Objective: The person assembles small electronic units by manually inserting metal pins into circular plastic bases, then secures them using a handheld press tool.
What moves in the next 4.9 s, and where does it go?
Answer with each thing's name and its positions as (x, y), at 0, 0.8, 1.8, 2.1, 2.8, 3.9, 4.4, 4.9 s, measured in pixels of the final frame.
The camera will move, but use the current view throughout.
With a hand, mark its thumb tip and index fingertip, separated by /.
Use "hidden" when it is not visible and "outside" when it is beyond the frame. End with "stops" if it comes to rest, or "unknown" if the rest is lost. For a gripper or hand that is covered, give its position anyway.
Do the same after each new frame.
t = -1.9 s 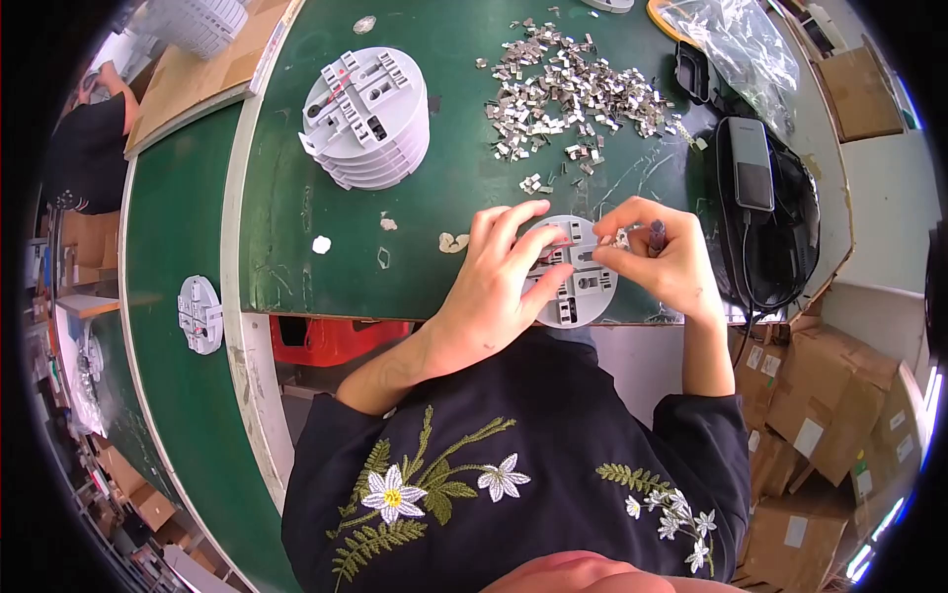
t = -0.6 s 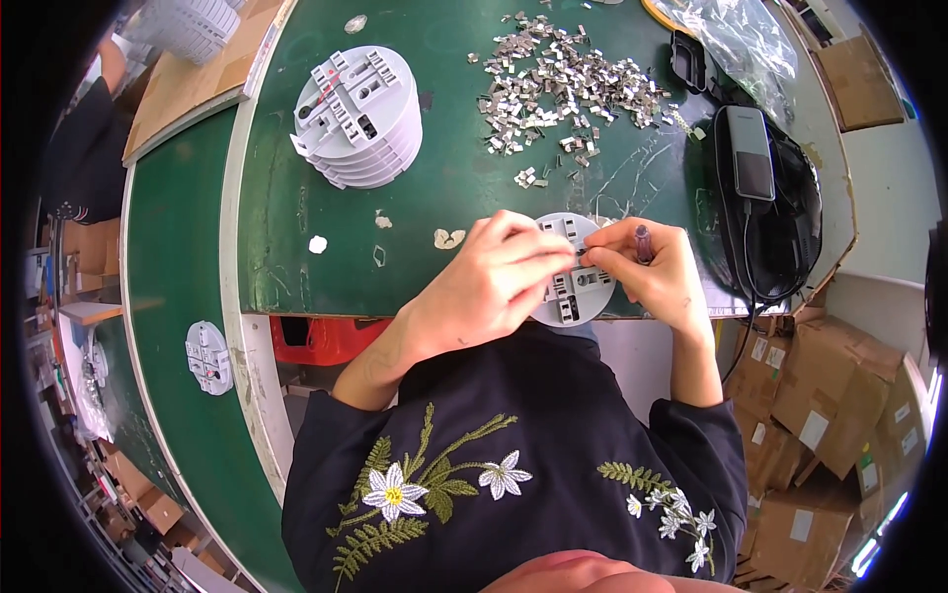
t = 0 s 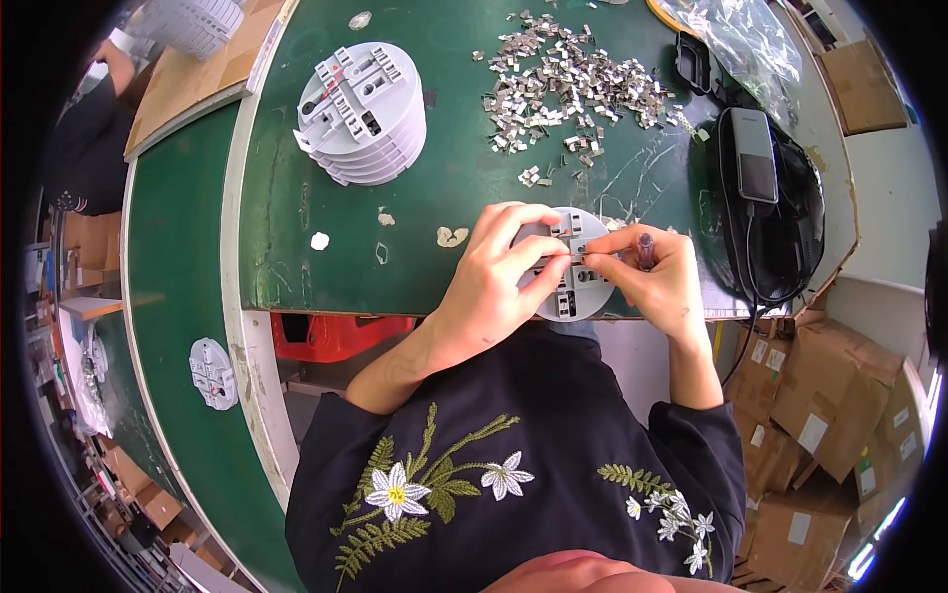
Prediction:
small purple-handled screwdriver: (646, 252) (644, 256) (591, 260) (581, 259) (651, 223) (628, 248) (616, 250) (676, 228)
small metal clip: (579, 256) (577, 258) (557, 249) (551, 244) hidden hidden hidden hidden
left hand: (559, 266)/(562, 255) (557, 261)/(565, 251) (540, 255)/(545, 244) (538, 250)/(543, 239) (542, 250)/(554, 239) (540, 275)/(551, 246) (538, 274)/(552, 246) (551, 267)/(561, 243)
right hand: (590, 261)/(590, 252) (586, 263)/(588, 256) (578, 260)/(570, 251) (576, 257)/(568, 248) (631, 203)/(646, 249) (642, 211)/(628, 275) (608, 210)/(609, 265) (669, 179)/(659, 222)

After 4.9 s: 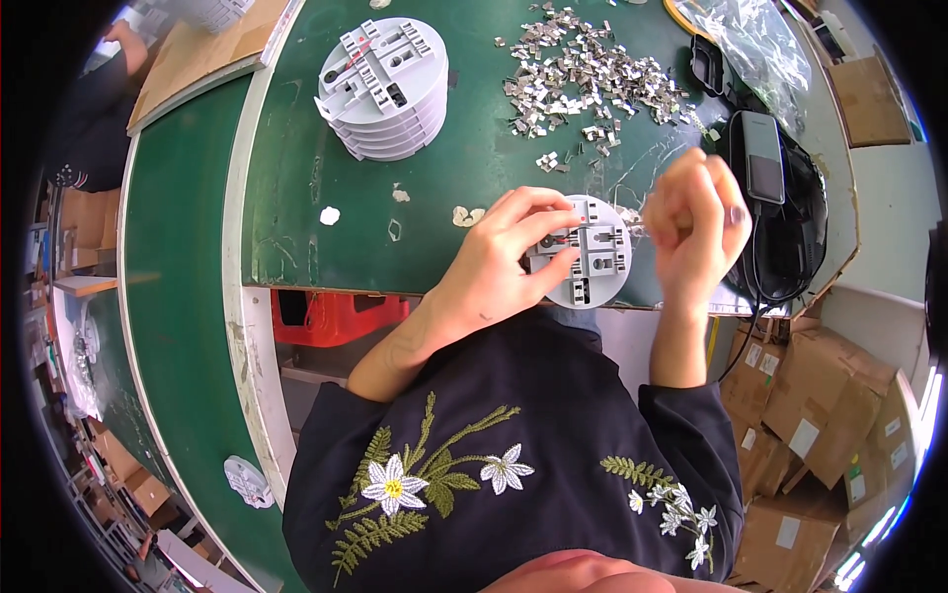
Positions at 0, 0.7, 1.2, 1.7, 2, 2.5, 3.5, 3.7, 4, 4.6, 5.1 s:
small purple-handled screwdriver: (696, 219) (651, 198) (640, 239) (637, 237) (639, 230) (643, 210) (600, 262) (594, 268) (590, 276) (673, 221) (635, 218)
left hand: (568, 253)/(580, 230) (577, 235)/(581, 225) (576, 234)/(585, 224) (575, 234)/(587, 226) (580, 238)/(586, 231) (584, 240)/(589, 231) (560, 255)/(567, 243) (557, 257)/(566, 246) (560, 259)/(564, 249) (584, 297)/(581, 210) unknown
right hand: (692, 172)/(680, 213) (614, 199)/(614, 192) (610, 239)/(612, 236) (608, 244)/(612, 241) (607, 243)/(610, 241) (604, 236)/(603, 235) (605, 261)/(589, 240) (605, 265)/(586, 241) (603, 271)/(580, 245) (688, 162)/(685, 233) (644, 161)/(647, 234)

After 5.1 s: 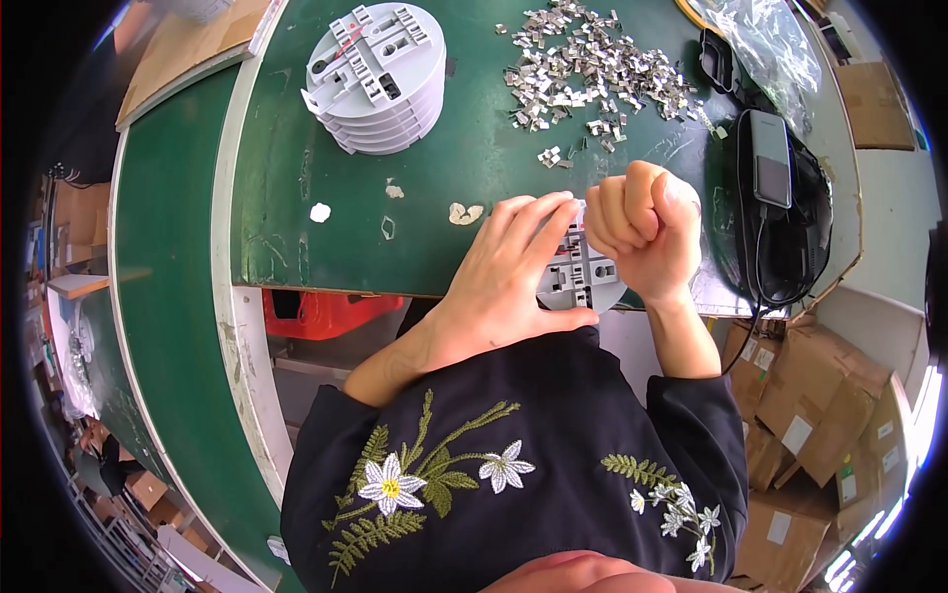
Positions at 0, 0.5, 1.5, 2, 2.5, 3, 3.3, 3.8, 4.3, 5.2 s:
round gray plastic base: (583, 260) (584, 260) (543, 188) (538, 195) (291, 204) (188, 259) stops
round gray plastic base: (373, 61) (373, 61) (373, 61) (373, 61) (373, 61) (373, 61) (363, 47) (574, 242) stops
small purple-handled screwdriver: (640, 222) (632, 235) (720, 247) (710, 245) (700, 235) (615, 176) (571, 169) (686, 209) (668, 237) (659, 258)
small metal clip: hidden hidden hidden hidden hidden hidden hidden (621, 201) (605, 231) (602, 251)
right hand: (653, 163)/(652, 238) (618, 187)/(615, 252) (788, 217)/(764, 257) (776, 206)/(752, 251) (753, 187)/(736, 231) (596, 169)/(597, 162) (566, 173)/(568, 158) (634, 213)/(629, 197) (617, 243)/(615, 236) (612, 259)/(614, 255)

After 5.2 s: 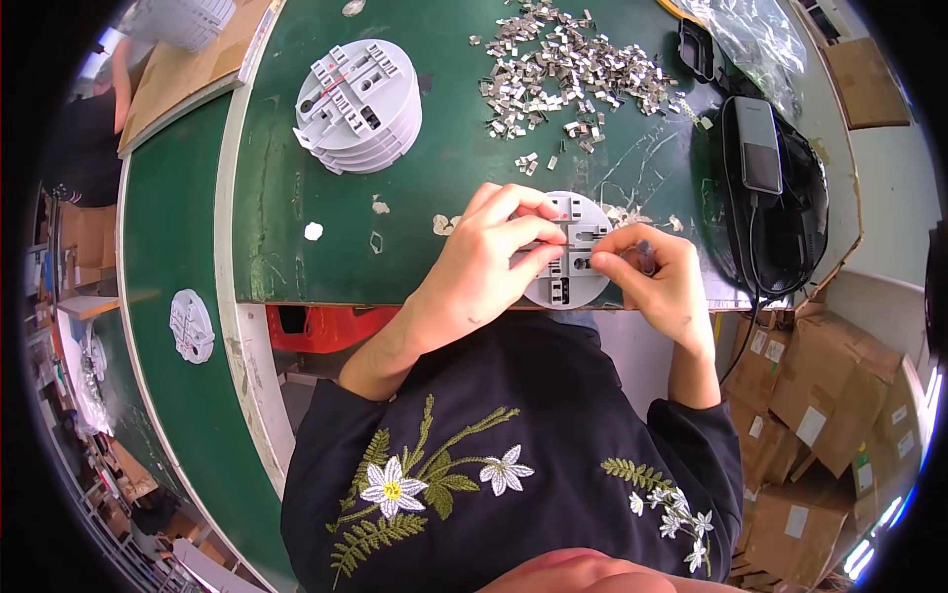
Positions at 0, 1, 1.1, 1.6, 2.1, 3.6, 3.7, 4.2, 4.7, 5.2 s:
small purple-handled screwdriver: (646, 256) (632, 227) (641, 234) (628, 252) (619, 259) hidden (598, 243) (676, 232) (652, 246) (620, 251)
right hand: (598, 261)/(599, 257) (583, 243)/(582, 242) (592, 241)/(594, 241) (589, 250)/(587, 248) (586, 255)/(588, 248) (584, 246)/(578, 239) (588, 240)/(594, 240) (679, 189)/(682, 256) (677, 195)/(658, 262) (597, 224)/(613, 271)

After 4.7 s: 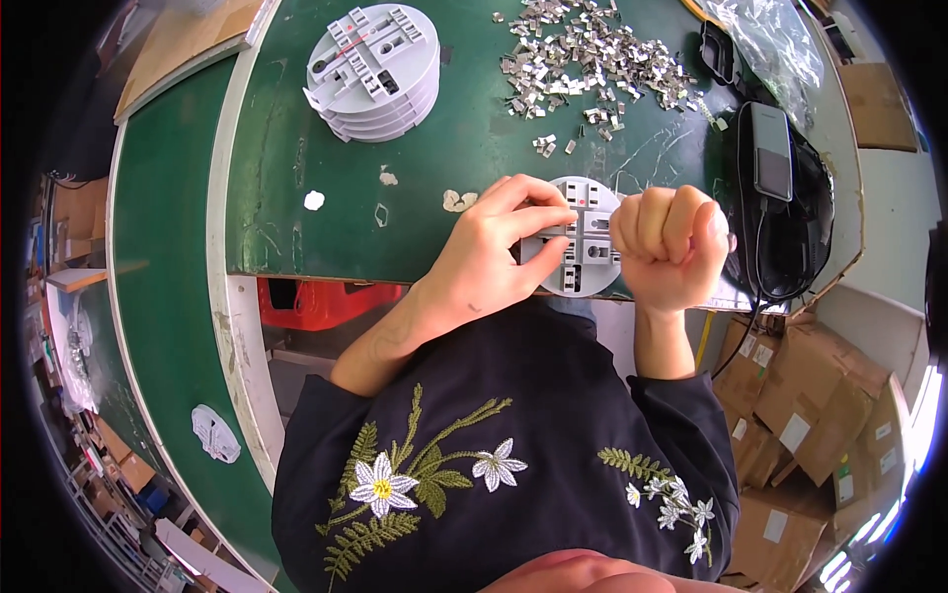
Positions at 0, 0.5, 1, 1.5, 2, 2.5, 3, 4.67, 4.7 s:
small purple-handled screwdriver: (674, 240) (641, 243) (661, 225) (718, 226) (621, 148) (650, 200) (637, 191) (625, 191) (623, 190)
left hand: (558, 243)/(572, 226) (555, 248)/(575, 222) (563, 265)/(576, 202) (574, 285)/(570, 171) (560, 266)/(546, 168) (555, 212)/(549, 195) (555, 208)/(560, 198) stops
right hand: (704, 192)/(676, 257) (623, 213)/(630, 263) (664, 198)/(651, 238) (710, 180)/(690, 218) (612, 145)/(613, 135) (606, 201)/(602, 194) (598, 203)/(587, 191) (589, 206)/(585, 199) (588, 207)/(585, 200)

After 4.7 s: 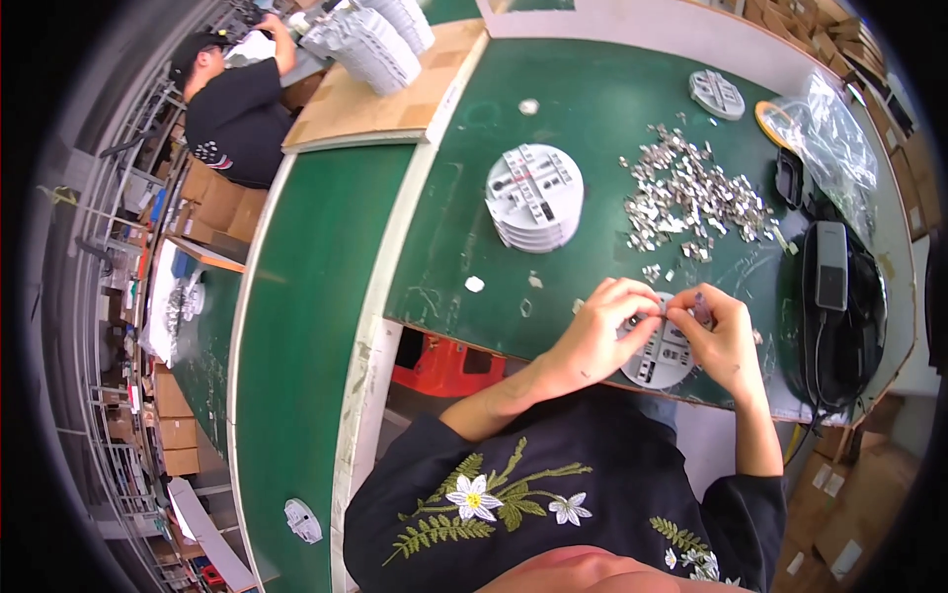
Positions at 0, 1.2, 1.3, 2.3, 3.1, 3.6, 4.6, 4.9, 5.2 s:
round gray plastic base: (658, 342) (646, 337) (646, 337) (655, 336) (659, 343) (657, 349) (603, 292) (402, 268) (331, 296)
small purple-handled screwdriver: (702, 308) (670, 337) (670, 340) (739, 303) (710, 309) (698, 319) (751, 345) (749, 334) (742, 312)
left hand: (652, 325)/(656, 313) (641, 329)/(654, 316) (641, 331)/(654, 317) (648, 335)/(656, 324) (653, 396)/(664, 303) (649, 400)/(664, 306) (512, 258)/(626, 266) (424, 285)/(384, 256) (403, 250)/(356, 232)
right hand: (674, 321)/(673, 316) (670, 340)/(657, 323) (670, 341)/(657, 324) (739, 268)/(742, 317) (704, 273)/(706, 322) (672, 294)/(682, 334) (809, 312)/(772, 362) (798, 296)/(771, 348) (710, 290)/(698, 311)

